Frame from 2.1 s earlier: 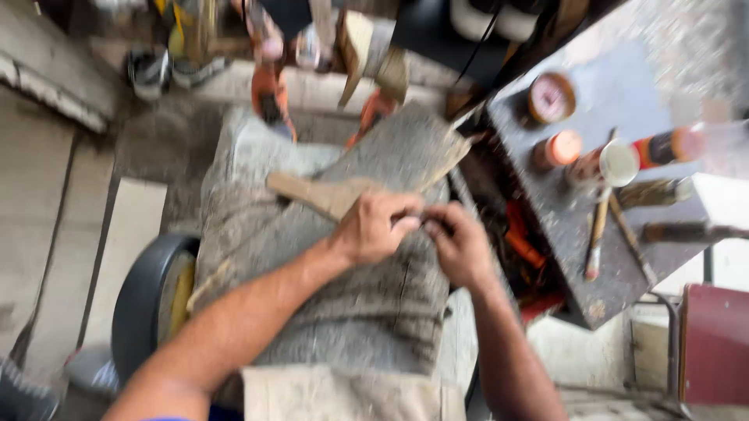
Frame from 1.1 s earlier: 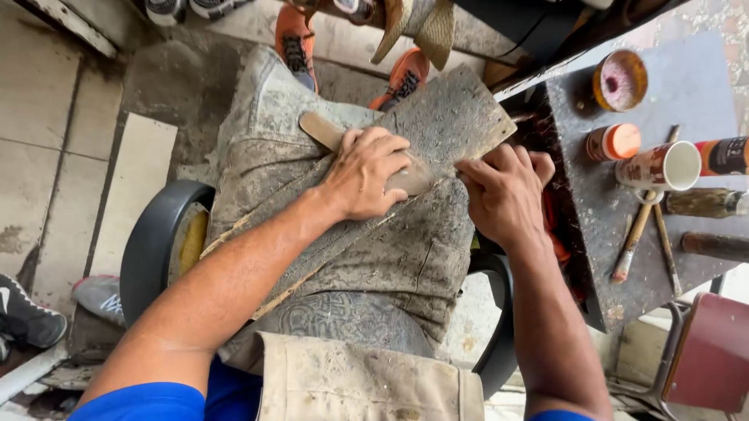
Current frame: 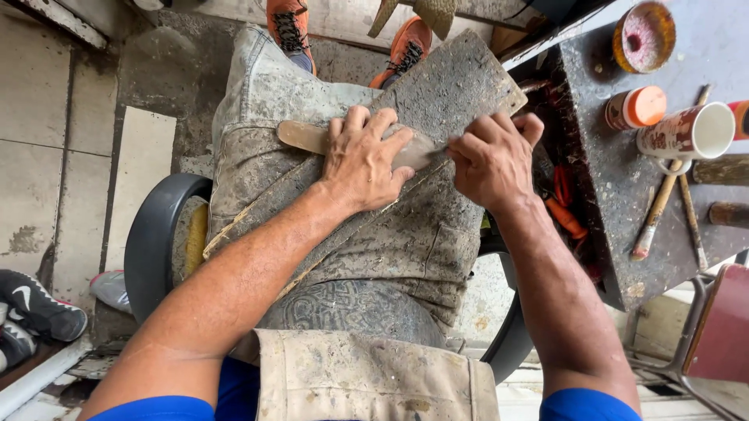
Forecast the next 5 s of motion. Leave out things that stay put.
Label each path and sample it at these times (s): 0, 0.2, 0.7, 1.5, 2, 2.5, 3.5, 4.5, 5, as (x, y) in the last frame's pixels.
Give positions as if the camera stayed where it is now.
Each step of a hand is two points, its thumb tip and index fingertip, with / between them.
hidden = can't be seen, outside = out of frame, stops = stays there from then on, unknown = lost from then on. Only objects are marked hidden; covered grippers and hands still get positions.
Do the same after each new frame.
tan shoe sole: (365, 144) (364, 144) (362, 146) (359, 153) (365, 162) (395, 171) stops
small cobbler's knife: (445, 149) (442, 142) (445, 155) (441, 155) (442, 145) (446, 117) hidden hidden (431, 142)
left hand: (410, 170)/(406, 141) (412, 172)/(406, 140) (412, 172)/(406, 139) (418, 173)/(402, 137) (426, 184)/(400, 137) (427, 168)/(415, 110) (428, 177)/(411, 112) (418, 205)/(412, 109) (415, 206)/(410, 104)
right hand: (449, 142)/(459, 155) (450, 133)/(462, 146) (449, 147)/(459, 160) (457, 156)/(457, 168) (458, 143)/(462, 151) (453, 111)/(462, 122) (462, 139)/(466, 154) (461, 129)/(464, 151) (446, 136)/(448, 151)

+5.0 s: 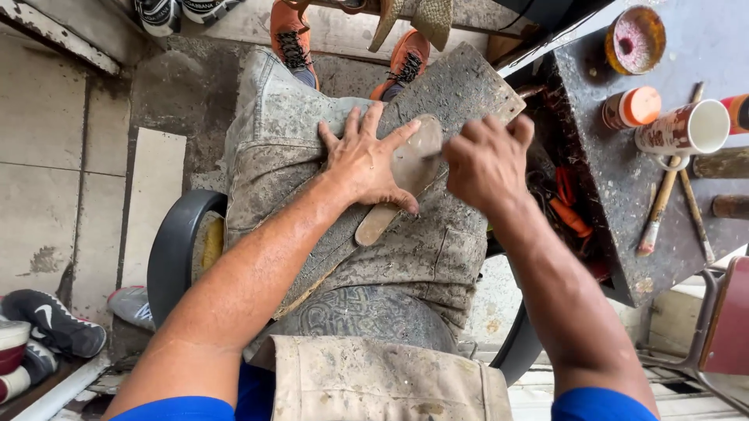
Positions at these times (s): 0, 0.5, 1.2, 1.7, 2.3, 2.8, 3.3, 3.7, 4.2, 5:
tan shoe sole: (405, 178) (406, 181) (421, 149) (418, 151) stops
small cobbler's knife: (439, 153) (444, 138) (451, 118) (444, 153) (449, 142) (434, 171) (438, 165) (444, 166) (451, 126) (421, 234)
left hand: (427, 215)/(416, 118) (421, 218)/(416, 127) (448, 185)/(423, 107) (431, 202)/(414, 116) (432, 204)/(415, 119) (433, 206)/(415, 117) (430, 206)/(416, 118) (432, 210)/(414, 118) (431, 210)/(414, 119) (400, 229)/(419, 117)
right hand: (452, 146)/(455, 161) (456, 143)/(465, 157) (459, 116)/(465, 119) (451, 151)/(458, 163) (462, 136)/(466, 149) (447, 167)/(449, 178) (454, 161)/(453, 172) (453, 162)/(461, 173) (464, 126)/(467, 126) (428, 231)/(425, 238)

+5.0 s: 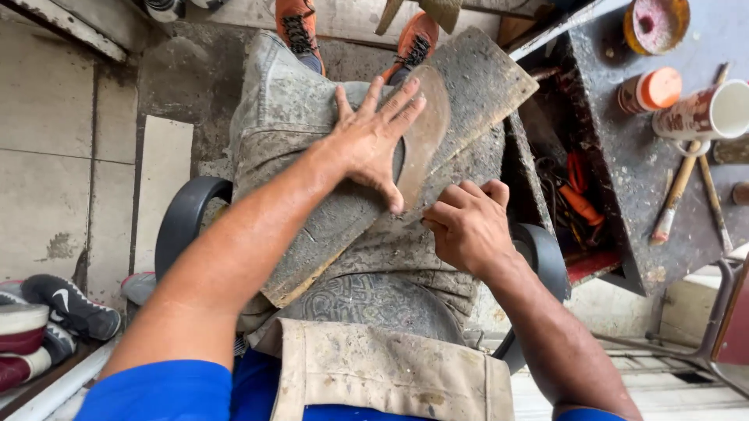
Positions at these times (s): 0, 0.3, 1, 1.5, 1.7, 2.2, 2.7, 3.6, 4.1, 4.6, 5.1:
tan shoe sole: (421, 138) (413, 131) (418, 121) (418, 121) (418, 121) (418, 121) (418, 121) (418, 121) (416, 131) (424, 103) (445, 88)
small cobbler's knife: (424, 219) (437, 218) (496, 228) (537, 233) (531, 242) (492, 233) (500, 221) (403, 237) (475, 187) (488, 200) (508, 185)
left hand: (402, 214)/(423, 99) (423, 167)/(432, 101) (493, 233)/(486, 224) (618, 195)/(572, 208) (651, 147)/(591, 161) (574, 158)/(563, 160) (523, 215)/(510, 215) (329, 229)/(326, 210) (407, 210)/(397, 183) (437, 177)/(417, 153) (422, 203)/(411, 117)
right hand: (431, 216)/(428, 224) (445, 221)/(445, 210) (499, 263)/(515, 223) (543, 274)/(540, 237) (545, 275)/(528, 248) (508, 268)/(500, 235) (496, 241)/(490, 222) (406, 251)/(405, 231) (467, 200)/(480, 182) (494, 212)/(490, 199) (511, 196)/(514, 185)

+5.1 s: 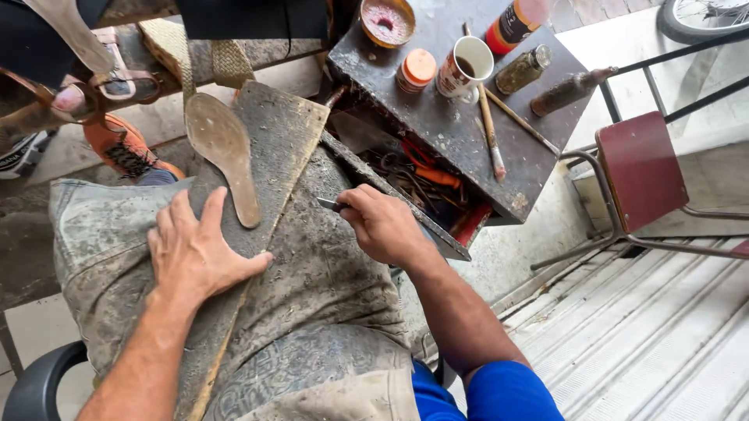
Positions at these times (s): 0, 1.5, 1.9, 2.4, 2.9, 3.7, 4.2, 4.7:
small cobbler's knife: (334, 205) (329, 170) (310, 147) (268, 132) (272, 159) (285, 181) (281, 180) (276, 175)
worn wooden board: (228, 234) (243, 229) (238, 238) (229, 245) stops
left hand: (272, 261)/(218, 193) (288, 213)/(261, 210) (284, 206)/(249, 160) (279, 203)/(233, 146) (281, 204)/(236, 146) (283, 209)/(239, 147) stops
right hand: (341, 212)/(339, 201) (341, 180)/(331, 162) (310, 145)/(300, 147) (269, 132)/(275, 122) (269, 152)/(283, 154) (283, 170)/(294, 179) (279, 170)/(298, 174) (275, 167)/(295, 169)

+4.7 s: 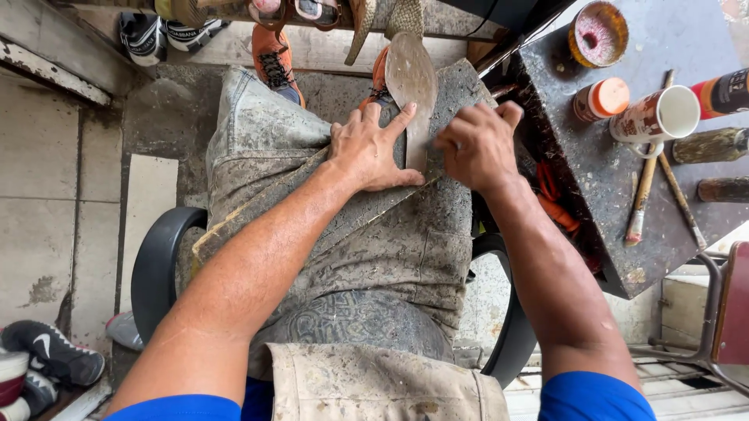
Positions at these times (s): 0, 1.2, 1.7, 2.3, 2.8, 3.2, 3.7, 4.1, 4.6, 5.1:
tan shoe sole: (417, 103) (412, 129) (412, 127) (412, 130) (410, 132) (406, 119) (409, 122) (409, 119) (414, 106) (415, 103)
small cobbler's knife: (432, 143) (443, 123) (440, 123) (430, 130) (418, 183) (430, 133) (427, 156) (420, 155) (427, 121) (428, 171)
left hand: (424, 177)/(411, 103) (415, 191)/(406, 117) (413, 191)/(406, 116) (413, 202)/(407, 117) (411, 219)/(405, 118) (427, 199)/(400, 107) (415, 205)/(400, 108) (417, 203)/(400, 105) (429, 181)/(419, 92) (423, 184)/(416, 114)
right hand: (434, 135)/(451, 145) (447, 123)/(458, 122) (451, 115)/(458, 127) (442, 128)/(448, 134) (422, 177)/(433, 187) (433, 129)/(446, 130) (426, 151)/(442, 155) (431, 146)/(440, 157) (432, 118)/(442, 122) (436, 160)/(445, 171)

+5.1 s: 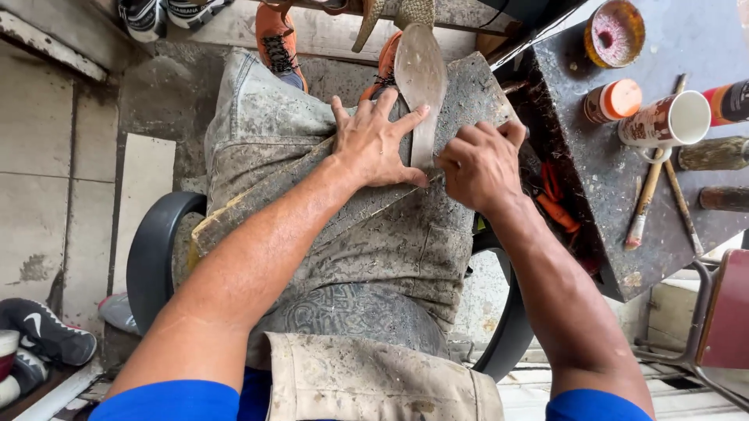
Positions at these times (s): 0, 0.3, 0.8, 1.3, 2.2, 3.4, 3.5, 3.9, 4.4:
tan shoe sole: (424, 96) (424, 97) (420, 95) (416, 96) (411, 99) (414, 110) stops
small cobbler's knife: (434, 166) (435, 160) (430, 127) (424, 155) (425, 164) hidden hidden (439, 144) (418, 148)
left hand: (429, 180)/(425, 107) (430, 181)/(423, 107) (431, 183)/(423, 105) (427, 188)/(422, 103) (423, 199)/(413, 110) (410, 164)/(417, 124) (411, 182)/(420, 122) (410, 188)/(421, 117) (409, 193)/(419, 120)
right hand: (443, 155)/(452, 167) (447, 152)/(455, 166) (446, 118)/(450, 127) (434, 149)/(441, 158) (442, 155)/(443, 163) (450, 167)/(455, 180) (458, 136)/(467, 143) (448, 133)/(457, 140) (433, 144)/(435, 154)

